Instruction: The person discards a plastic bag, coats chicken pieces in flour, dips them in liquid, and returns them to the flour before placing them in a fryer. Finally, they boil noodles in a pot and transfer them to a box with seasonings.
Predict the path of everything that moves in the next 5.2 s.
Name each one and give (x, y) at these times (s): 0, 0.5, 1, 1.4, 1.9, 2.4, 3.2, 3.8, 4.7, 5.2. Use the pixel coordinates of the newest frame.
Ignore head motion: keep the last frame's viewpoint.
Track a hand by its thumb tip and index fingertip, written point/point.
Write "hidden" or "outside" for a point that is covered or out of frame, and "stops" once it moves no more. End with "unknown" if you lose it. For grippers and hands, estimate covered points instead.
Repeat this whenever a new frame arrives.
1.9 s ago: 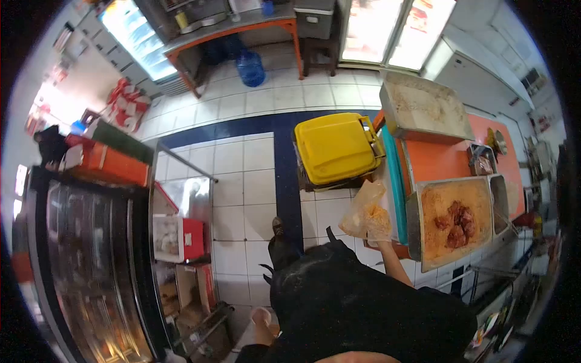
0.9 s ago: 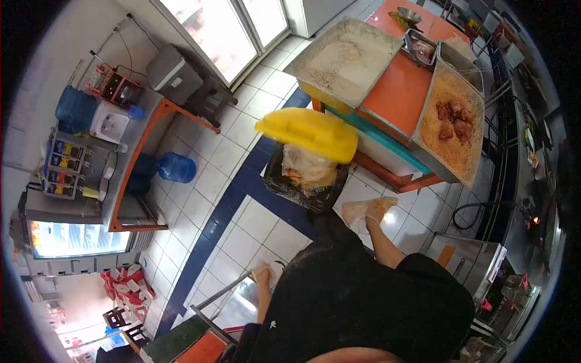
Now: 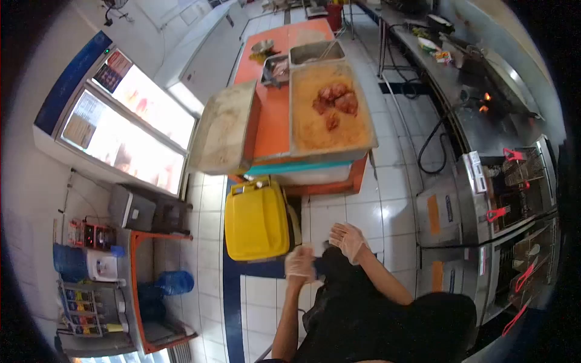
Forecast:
black-handled knife: hidden (272, 68) (272, 68) (267, 65) (268, 57) (282, 50) (283, 38) (273, 43) (271, 49) (247, 55)
clear plastic chicken bag: (280, 70) (280, 70) (280, 70) (280, 70) (280, 64) (278, 59) (272, 58) (273, 71) (274, 64) (278, 56)
left hand: (310, 248)/(310, 251) (448, 155)/(441, 153) (309, 54)/(305, 57) (274, 70)/(267, 77) (279, 59)/(282, 69) (292, 49)/(294, 58) (291, 35)/(288, 43) (282, 39)/(281, 48) (278, 44)/(279, 53) (264, 50)/(267, 55)
right hand: (346, 222)/(336, 223) (439, 130)/(427, 128) (420, 68)/(419, 72) (353, 27)/(353, 30) (277, 73)/(278, 73) (281, 57)/(276, 61) (275, 47)/(271, 48) (279, 62)/(275, 63) (280, 55)/(278, 56) (279, 46)/(277, 49)

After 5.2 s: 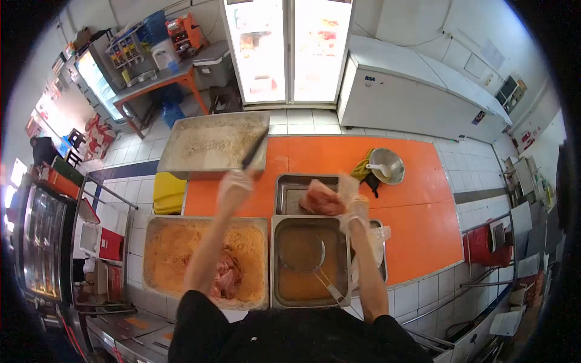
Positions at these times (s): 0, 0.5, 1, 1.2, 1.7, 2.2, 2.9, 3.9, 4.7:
black-handled knife: (254, 150) (294, 190) (298, 186) stops
clear plastic chicken bag: (327, 197) (323, 198) (334, 189) (322, 188) (332, 195) (330, 196) (326, 204) (322, 203) (219, 246)
handful of raw chicken: hidden hidden hidden hidden hidden (324, 202) (303, 214) (231, 251) hidden
left hand: (258, 177)/(251, 182) (287, 186)/(276, 191) (335, 200)/(331, 192) (328, 201)/(323, 188) (339, 205)/(336, 205) (330, 200)/(326, 191) (311, 209)/(307, 206) (251, 265)/(249, 257) (194, 284)/(205, 271)
right hand: (329, 199)/(329, 196) (329, 200)/(330, 197) (331, 191)/(334, 182) (324, 185)/(326, 178) (337, 172)/(339, 172) (339, 179)/(338, 169) (342, 178)/(340, 181) (338, 179)/(341, 176) (239, 196)/(239, 196)

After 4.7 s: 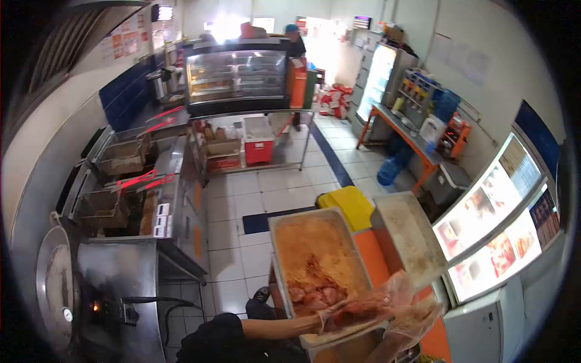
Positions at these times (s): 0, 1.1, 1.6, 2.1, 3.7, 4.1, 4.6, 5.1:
clear plastic chicken bag: (377, 302) (326, 265) (336, 261) (313, 253) (308, 202) (294, 217) (339, 192) hidden
left hand: (349, 299)/(368, 306) (322, 257)/(326, 249) (337, 258)/(338, 252) (320, 253)/(318, 251) (283, 154)/(282, 154) (316, 134)/(313, 135) (316, 135)/(311, 137) (293, 177)/(299, 180)
right hand: (422, 301)/(418, 299) (322, 278)/(318, 276) (333, 288)/(334, 286) (328, 288)/(327, 282) (310, 209)/(312, 214) (297, 227)/(294, 228) (333, 206)/(332, 204) (305, 183)/(313, 193)

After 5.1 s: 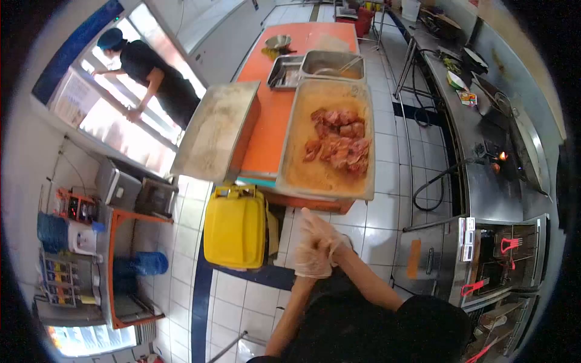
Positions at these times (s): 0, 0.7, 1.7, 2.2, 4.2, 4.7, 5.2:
plastic bag of seasoned flour: (332, 44) (332, 44) (332, 44) (330, 42) (333, 110) (327, 109) (322, 121)
pile of raw chicken pieces: (340, 140) (338, 138) (336, 144) (338, 109) (340, 114) stops
left hand: (327, 240)/(320, 232) (367, 142)/(351, 143) (346, 143)/(338, 149) (326, 101)/(326, 107) (336, 129)/(325, 138) (331, 113)/(323, 123) (323, 97)/(308, 101)
right hand: (307, 233)/(303, 215) (423, 109)/(415, 110) (337, 29)/(332, 30) (316, 38)/(315, 38) (351, 81)/(332, 76) (339, 91)/(326, 87) (331, 120)/(330, 125)

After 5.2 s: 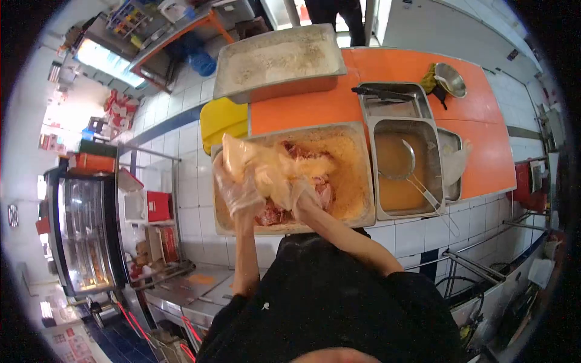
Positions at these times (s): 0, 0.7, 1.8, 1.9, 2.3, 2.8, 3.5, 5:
plastic bag of seasoned flour: (259, 171) (247, 187) (257, 197) (269, 189) (385, 142) (464, 128) (454, 154) (454, 154)
pile of raw chicken pieces: (304, 186) (304, 186) (304, 186) (304, 186) (304, 186) (314, 193) (291, 187) (301, 181)
left hand: (249, 166)/(227, 152) (240, 186)/(218, 181) (230, 215)/(223, 210) (239, 208)/(240, 204) (318, 201)/(312, 185) (360, 204)/(360, 200) (253, 179)/(250, 190) (287, 197)/(280, 196)
right hand: (290, 180)/(285, 180) (274, 188)/(269, 187) (270, 179)/(271, 183) (281, 175)/(282, 180) (409, 149)/(402, 150) (460, 127)/(460, 125) (336, 142)/(328, 143) (330, 198)/(330, 194)

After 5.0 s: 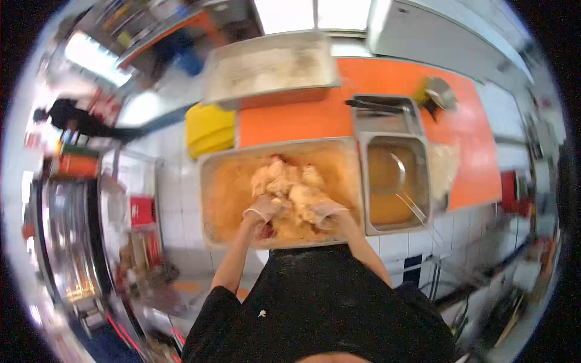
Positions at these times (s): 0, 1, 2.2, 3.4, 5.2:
pile of raw chicken pieces: (289, 193) (282, 203) (285, 198) (286, 193) (289, 197)
left hand: (275, 210)/(268, 209) (299, 192)/(302, 186) (263, 197)/(270, 193) (265, 199)/(257, 196) (276, 184)/(274, 175)
right hand: (320, 212)/(319, 208) (315, 195)/(322, 189) (310, 192)/(315, 180) (327, 177)/(332, 174) (316, 174)/(299, 177)

